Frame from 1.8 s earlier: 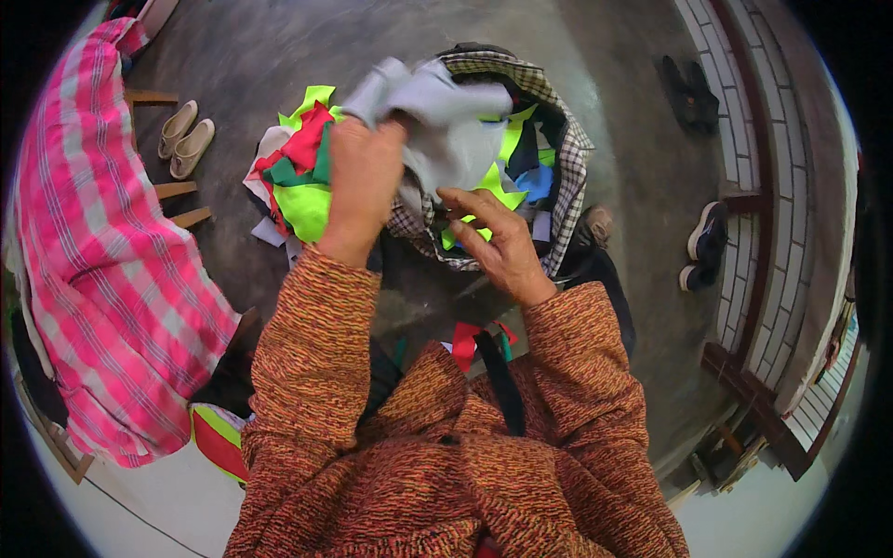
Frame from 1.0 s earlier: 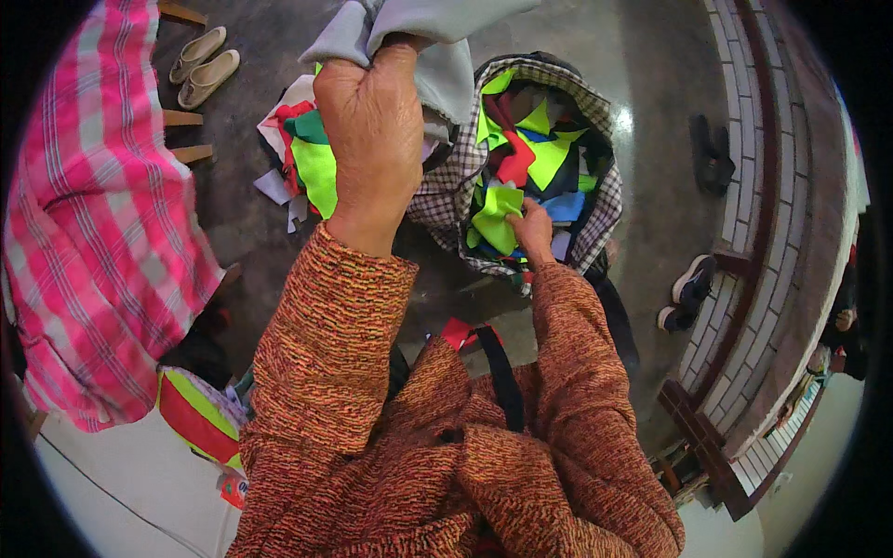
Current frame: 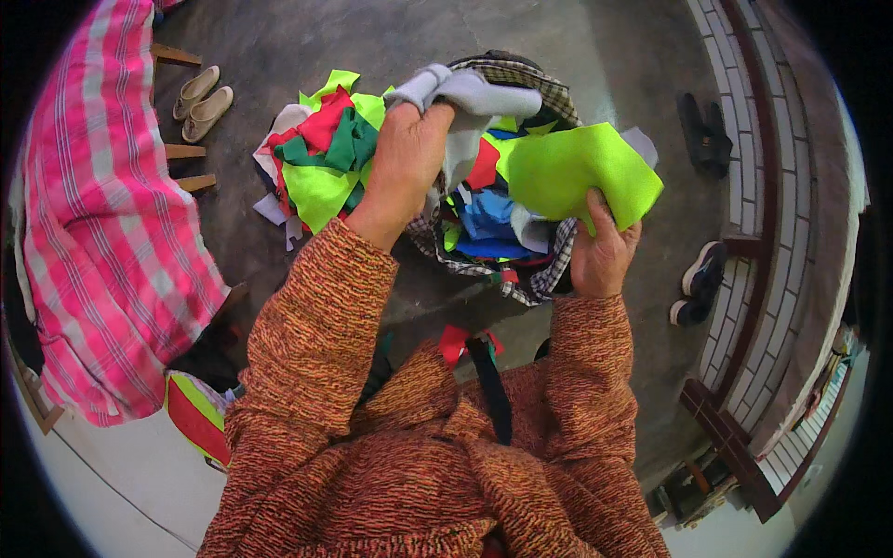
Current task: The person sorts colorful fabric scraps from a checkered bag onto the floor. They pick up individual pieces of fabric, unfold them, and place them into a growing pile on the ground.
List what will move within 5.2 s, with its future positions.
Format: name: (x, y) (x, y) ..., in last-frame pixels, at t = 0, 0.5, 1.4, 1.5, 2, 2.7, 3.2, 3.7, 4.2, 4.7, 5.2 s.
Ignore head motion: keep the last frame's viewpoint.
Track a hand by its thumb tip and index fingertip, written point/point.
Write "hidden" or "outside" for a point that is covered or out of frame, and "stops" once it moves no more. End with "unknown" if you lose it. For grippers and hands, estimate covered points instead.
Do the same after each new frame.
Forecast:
bunch of gray fabric scraps: (463, 106) (484, 162) (493, 160) (488, 151) (384, 67) (94, 207) (271, 167) (322, 149) stops
neon green fabric scrap: (579, 172) (512, 129) (445, 210) (432, 215) (396, 151) (111, 192) (304, 179) (359, 138) stops
left hand: (446, 97)/(457, 86) (495, 119)/(505, 119) (469, 118)/(483, 115) (471, 107)/(488, 107) (341, 80)/(328, 45) (89, 233)/(74, 222) (205, 151)/(223, 150) (173, 131)/(184, 121) (643, 498)/(677, 446) (712, 483)/(736, 448) (634, 497)/(643, 463)
right hand: (593, 193)/(611, 169) (466, 260)/(480, 194) (436, 307)/(451, 201) (428, 305)/(438, 208) (484, 236)/(486, 204) (508, 205)/(511, 170) (533, 188)/(540, 157) (543, 180)/(549, 153) (561, 183)/(549, 167) (566, 184)/(560, 169) (561, 188)/(554, 173)

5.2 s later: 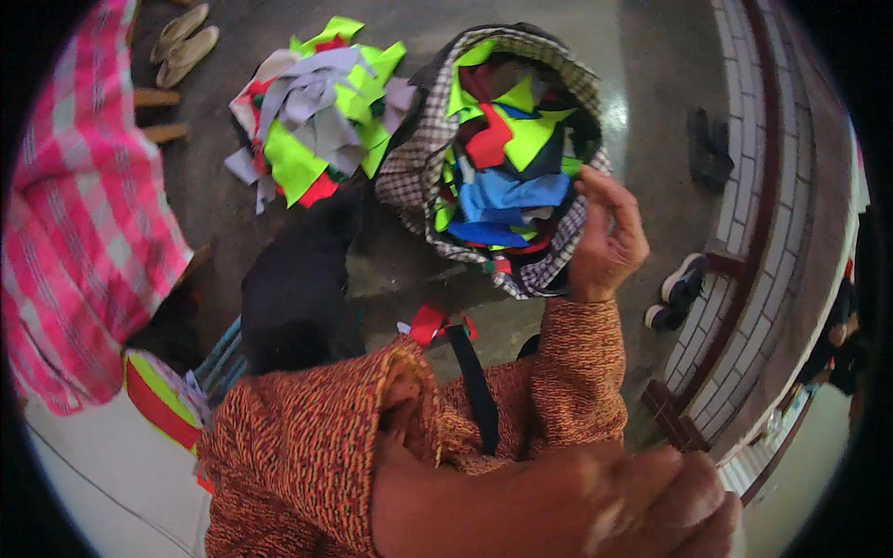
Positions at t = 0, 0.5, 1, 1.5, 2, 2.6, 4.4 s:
large neon green fabric scrap: hidden hidden hidden hidden (522, 163) (515, 177) (448, 71)
left hand: (675, 551)/(679, 516) (512, 136)/(491, 132) (548, 281)/(529, 261) (537, 271)/(533, 257) (543, 270)/(536, 265) (514, 265)/(512, 255) (410, 24)/(434, 19)
right hand: (591, 190)/(589, 174) (586, 189)/(588, 175) (501, 158)/(524, 126) (464, 134)/(459, 112) (558, 157)/(564, 159) (553, 221)/(558, 214) (547, 178)/(555, 152)

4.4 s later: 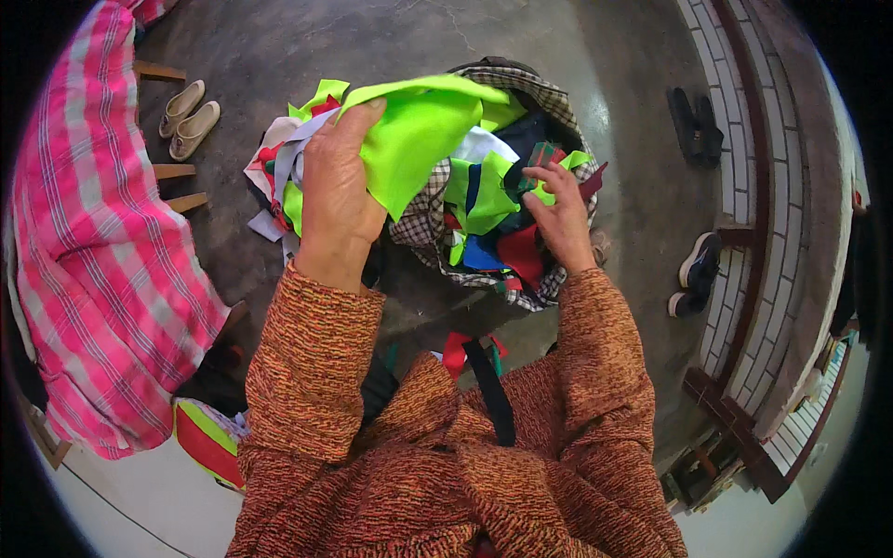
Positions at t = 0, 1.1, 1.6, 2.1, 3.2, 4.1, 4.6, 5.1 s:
large neon green fabric scrap: (416, 133) (461, 145) (465, 191) (467, 204) (476, 134) (326, 115) stops
red and green plaid fabric scrap: (544, 160) (561, 181) (513, 236) (545, 210) (497, 182) (348, 143) stops
white fabric scrap: (483, 145) (483, 145) (483, 145) (483, 145) (483, 145) (483, 145) (483, 145) (528, 141)
left hand: (377, 102)/(396, 90) (402, 91)/(447, 90) (468, 111)/(501, 133) (484, 133)/(517, 159) (496, 155)/(512, 137) (258, 124)/(205, 116) (478, 157)/(478, 142) (472, 138)/(474, 125)
right hand: (533, 195)/(536, 170) (596, 195)/(603, 177) (527, 239)/(511, 191) (580, 206)/(597, 139) (506, 248)/(510, 208) (575, 188)/(579, 165) (522, 168)/(532, 145) (506, 186)/(516, 175)

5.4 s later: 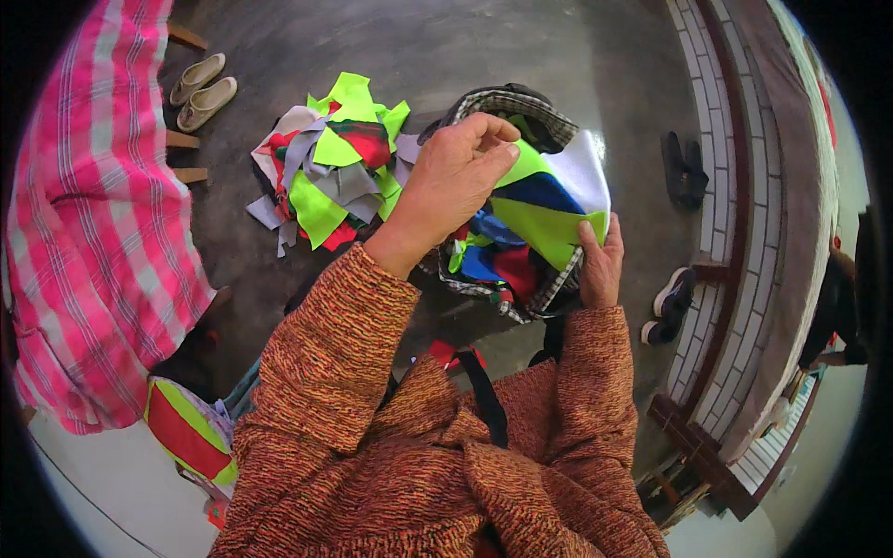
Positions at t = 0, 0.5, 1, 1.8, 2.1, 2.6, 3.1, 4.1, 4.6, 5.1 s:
white fabric scrap: (580, 170) (548, 162) (564, 186) (567, 196) (566, 220) (548, 191) (356, 144) (383, 172) (399, 189) (399, 189)
blue, neon green and black fabric bunch: hidden hidden hidden hidden hidden hidden (512, 212) (478, 256) (573, 241) (598, 244)
left hand: (513, 150)/(511, 139) (574, 209)/(566, 189) (551, 160)/(564, 172) (562, 195)/(537, 140) (577, 244)/(549, 159) (515, 172)/(496, 103) (326, 138)/(344, 83) (406, 122)/(400, 93) (511, 187)/(509, 155) (570, 204)/(563, 229)
right hand: (580, 221)/(584, 207) (534, 245)/(545, 226) (593, 227)/(606, 207) (612, 240)/(600, 220) (599, 244)/(580, 217) (602, 220)/(616, 205) (611, 214)/(621, 202) (485, 260)/(489, 243) (575, 253)/(573, 227) (603, 285)/(585, 231)

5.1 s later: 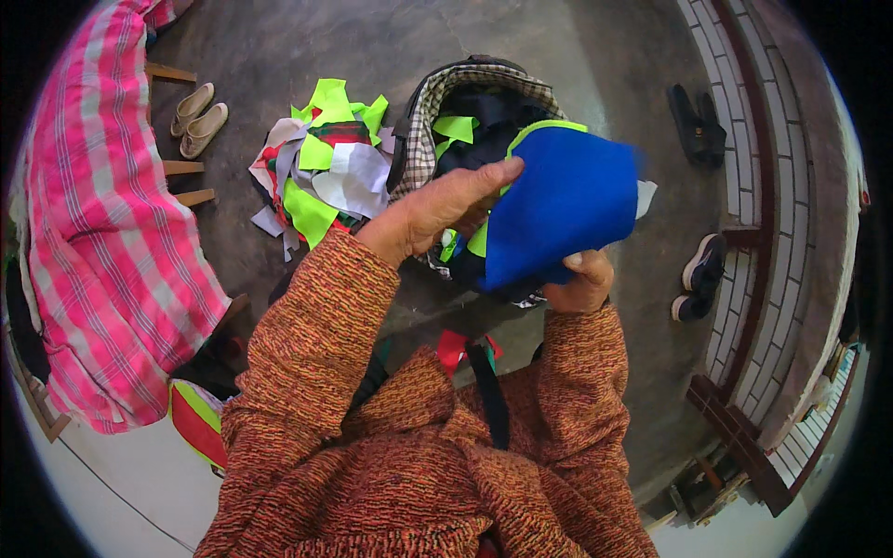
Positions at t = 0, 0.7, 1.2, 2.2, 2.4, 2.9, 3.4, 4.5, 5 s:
blue, neon green and black fabric bunch: (558, 206) (518, 178) (525, 187) (340, 150) stops
royal blue fabric scrap: hidden hidden hidden hidden hidden hidden (496, 174) (502, 157) (475, 146)
light blue fabric scrap: (473, 202) (473, 202) (473, 202) (473, 202) (473, 202) (499, 176) (561, 177) (543, 108) (554, 160)
left hand: (517, 165)/(526, 195) (462, 123)/(471, 109) (516, 195)/(504, 135) (326, 117)/(295, 73) (343, 113)/(313, 71) (367, 109)/(341, 72) (435, 142)/(419, 107) (505, 151)/(507, 134) (455, 108)/(466, 110)
right hand: (574, 255)/(553, 195) (583, 188)/(591, 165) (546, 200)/(564, 159) (533, 187)/(558, 164) (489, 207)/(508, 154) (515, 188)/(512, 166) (586, 197)/(578, 170) (541, 177)/(571, 144) (612, 169)/(609, 153)

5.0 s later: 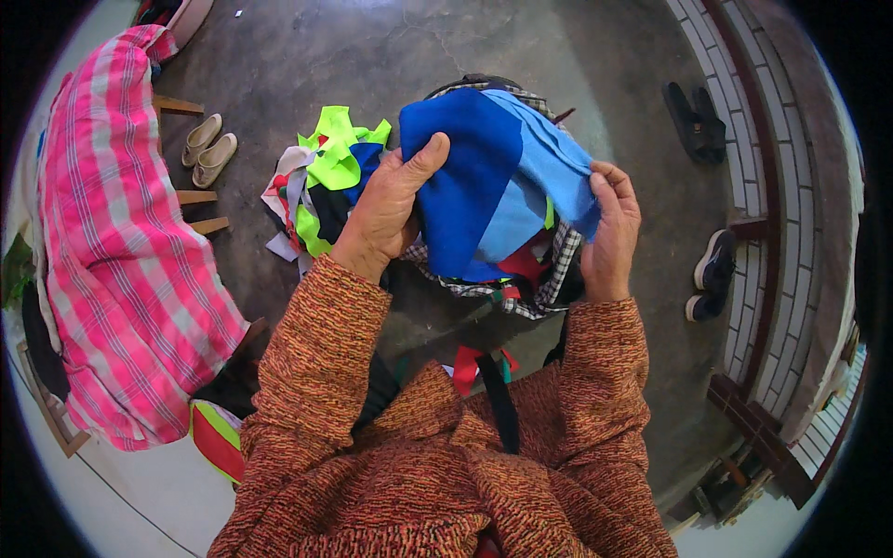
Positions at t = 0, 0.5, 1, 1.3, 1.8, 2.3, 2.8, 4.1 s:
royal blue fabric scrap: (460, 170) (480, 200) (437, 163) (447, 165) (452, 144) (270, 151) (284, 193) (284, 193)
light blue fabric scrap: (541, 174) (521, 248) (580, 210) (537, 187) (492, 185) (299, 159) (305, 191) (305, 191)
black, neon green and maroon fabric bunch: hidden hidden hidden hidden (533, 176) (533, 176) (533, 176) (529, 213)
left hand: (442, 135)/(455, 134) (467, 160)/(477, 164) (422, 126)/(431, 127) (446, 147)/(450, 141) (473, 167)/(469, 154) (274, 159)/(259, 147) (376, 151)/(363, 128) (486, 192)/(479, 149)
right hand: (602, 176)/(598, 160) (552, 195)/(551, 160) (614, 177)/(589, 159) (583, 176)/(575, 159) (471, 248)/(467, 225) (621, 174)/(600, 174) (525, 192)/(532, 136) (534, 224)/(530, 200)

